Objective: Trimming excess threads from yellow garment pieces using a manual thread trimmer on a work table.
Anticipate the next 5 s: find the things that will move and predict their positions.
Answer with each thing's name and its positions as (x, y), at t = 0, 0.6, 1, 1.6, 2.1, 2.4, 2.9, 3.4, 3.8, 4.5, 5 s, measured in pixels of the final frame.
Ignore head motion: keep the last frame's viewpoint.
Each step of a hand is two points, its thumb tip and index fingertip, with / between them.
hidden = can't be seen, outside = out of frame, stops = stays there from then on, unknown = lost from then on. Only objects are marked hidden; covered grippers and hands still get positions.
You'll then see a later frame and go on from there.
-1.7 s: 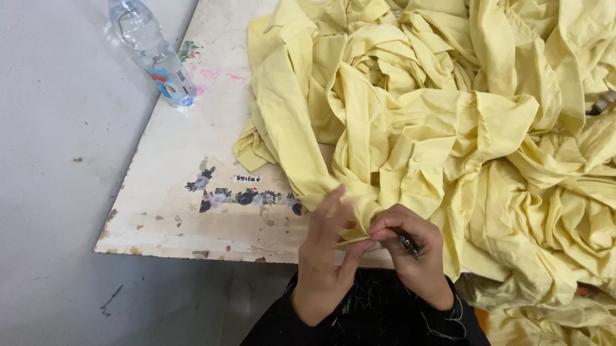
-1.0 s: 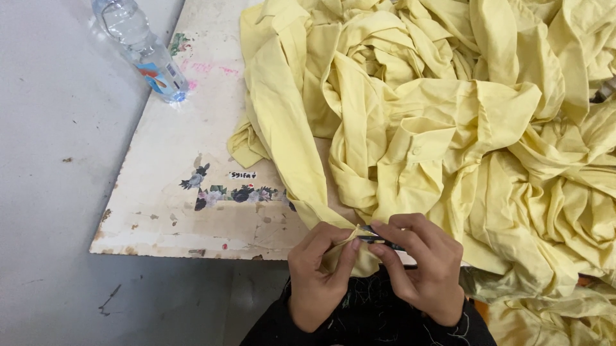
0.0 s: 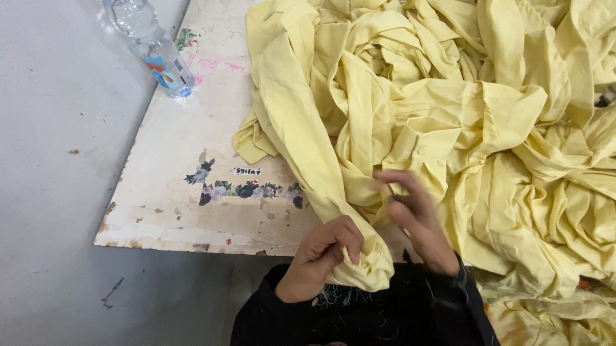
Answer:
yellow shirt: (356, 154) (378, 161) (380, 161) (377, 152) (371, 143) (371, 143) (370, 133) (373, 133) (366, 134) (371, 133) (372, 131)
black thread trimmer: (397, 200) (428, 199) (463, 186) (435, 174) (403, 222) (387, 209) (381, 206) (385, 205) (392, 203) (410, 201) (397, 215)
left hand: (347, 245)/(356, 263) (343, 234)/(325, 246) (336, 239)/(343, 194) (295, 185)/(297, 181) (339, 200)/(342, 211) (347, 211)/(344, 210) (339, 199)/(341, 206) (348, 201)/(355, 185) (356, 212)/(358, 211) (372, 215)/(373, 206) (361, 204)/(358, 208)
right hand: (389, 211)/(375, 194) (390, 193)/(417, 206) (436, 196)/(428, 159) (408, 160)/(417, 166) (359, 205)/(363, 195) (351, 202)/(351, 190) (351, 203)/(347, 192) (354, 204)/(349, 194) (361, 213)/(357, 211) (381, 213)/(377, 212) (364, 213)/(361, 207)

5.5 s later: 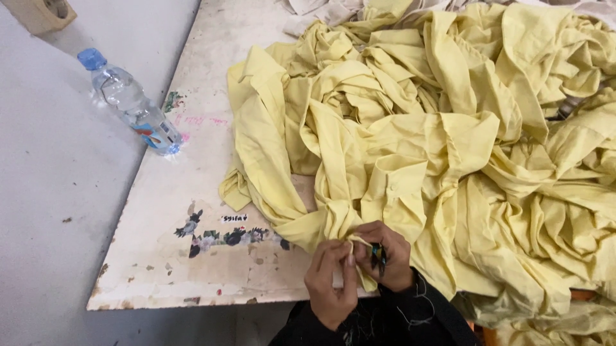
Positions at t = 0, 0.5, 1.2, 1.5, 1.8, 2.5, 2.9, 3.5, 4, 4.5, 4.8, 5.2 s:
yellow shirt: (345, 171) (339, 177) (343, 158) (344, 147) (323, 149) (340, 147) (349, 174) (349, 181) (335, 185) stops
black thread trimmer: (378, 258) (366, 254) (444, 160) (309, 167) (414, 141) (500, 155) (472, 181) (478, 247) (418, 268) (402, 271) (424, 276) (428, 287)
left hand: (348, 256)/(350, 251) (297, 244)/(283, 241) (242, 166)/(218, 148) (278, 137)/(266, 133) (222, 140)/(218, 142) (212, 191)/(198, 189) (195, 203)/(148, 203) (384, 242)/(388, 222) (369, 267)/(365, 247) (370, 269)/(362, 248) (369, 273)/(365, 253) (367, 273)/(357, 243)
right hand: (349, 252)/(357, 241) (350, 236)/(350, 222) (418, 160)/(426, 127) (298, 166)/(312, 123) (387, 132)/(379, 119) (458, 134)/(467, 136) (450, 161)/(455, 162) (437, 224)/(437, 225) (404, 269)/(419, 254) (392, 272)/(399, 266) (395, 264)/(401, 249) (404, 304)/(407, 277)

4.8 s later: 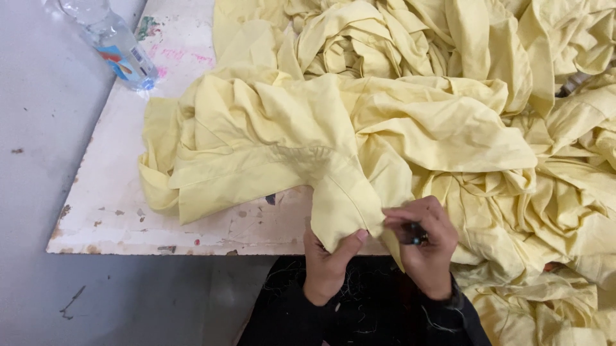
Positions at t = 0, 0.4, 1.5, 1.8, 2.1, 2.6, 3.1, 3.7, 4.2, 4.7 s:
yellow shirt: (332, 135) (332, 134) (337, 141) (337, 141) (336, 141) (333, 152) (338, 149) (329, 153) (332, 152) (335, 159)
black thread trimmer: (417, 235) (422, 246) (415, 240) (408, 241) (407, 242) (410, 256) (401, 204) (421, 207) (433, 180) (411, 202)
left hand: (363, 229)/(361, 208) (361, 229)/(353, 198) (377, 225)/(380, 224) (378, 225)/(381, 224) (379, 226)/(380, 231) (316, 193)/(309, 170) (339, 228)/(340, 218) (297, 217)/(281, 197) (298, 224)/(297, 208) (280, 212)/(264, 190)
right hand: (388, 222)/(398, 208) (396, 261)/(400, 235) (397, 245)/(407, 229) (394, 246)/(396, 236) (395, 247)/(396, 239) (394, 244)/(394, 235) (379, 194)/(387, 189) (392, 192)/(398, 192) (417, 170)/(422, 165) (386, 188)/(382, 184)

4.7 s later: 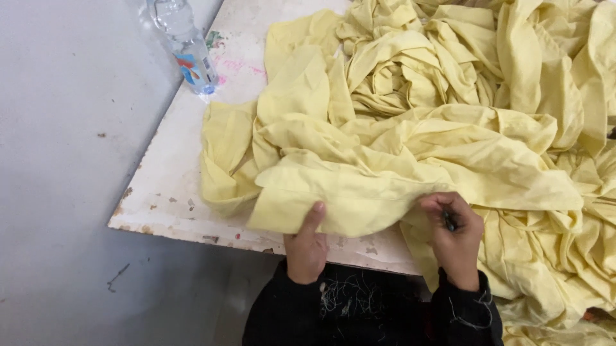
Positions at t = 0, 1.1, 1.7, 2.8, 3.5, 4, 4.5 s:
yellow shirt: (375, 171) (383, 165) (382, 164) (378, 168) (378, 169) (402, 162) (408, 164)
black thread trimmer: (449, 220) (418, 259) (386, 233) (381, 261) (395, 268) (499, 187) (421, 216)
left hand: (317, 215)/(303, 194) (356, 245)/(354, 203) (358, 241)/(351, 198) (338, 240)/(332, 183) (348, 245)/(332, 184) (344, 181)/(360, 173) (381, 83)/(384, 95)
right hand: (423, 204)/(420, 200) (387, 247)/(390, 224) (373, 237)/(387, 220) (364, 264)/(369, 256) (367, 263)/(383, 242) (467, 171)/(448, 180) (400, 207)/(404, 195)

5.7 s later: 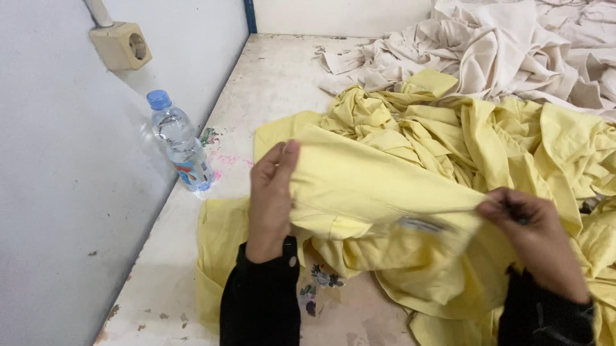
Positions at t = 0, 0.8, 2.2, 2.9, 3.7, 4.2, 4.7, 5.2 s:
yellow shirt: (385, 216) (436, 236) (419, 236) (457, 211) (395, 228) (444, 262) (423, 224) (403, 258)
black thread trimmer: (516, 210) (507, 182) (469, 234) (485, 231) (506, 229) (495, 275) (485, 317) outside
left hand: (297, 144)/(304, 145) (447, 229)/(438, 221) (411, 193)/(409, 203) (343, 208)/(328, 203) (436, 119)/(395, 56) (170, 50)/(149, 40) (203, 185)/(217, 166) (263, 283)/(270, 251)
right hand: (480, 211)/(474, 205) (468, 176)/(461, 176) (430, 244)/(445, 236) unknown

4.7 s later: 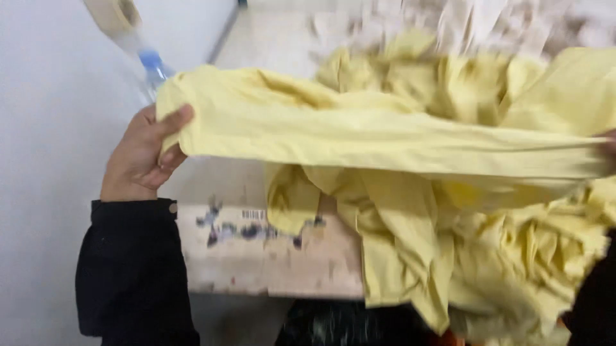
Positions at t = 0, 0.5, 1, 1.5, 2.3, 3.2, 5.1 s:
yellow shirt: (385, 154) (378, 197) (354, 190) (346, 188) (365, 189) (371, 197) (378, 230)
black thread trimmer: (434, 227) (428, 260) (367, 209) (386, 191) (411, 222) (490, 199) hidden
left hand: (194, 112)/(206, 102) (255, 222)/(260, 194) (246, 224)/(254, 198) (235, 202)/(230, 221) (374, 216)/(374, 202) (276, 155)/(286, 167) (346, 332)/(347, 305)
right hand: (548, 141)/(546, 135) (407, 267)/(406, 237) (362, 211)/(348, 196) (367, 190)/(369, 202) (404, 198)/(402, 200) (463, 191)/(462, 200) (557, 290)/(540, 276)

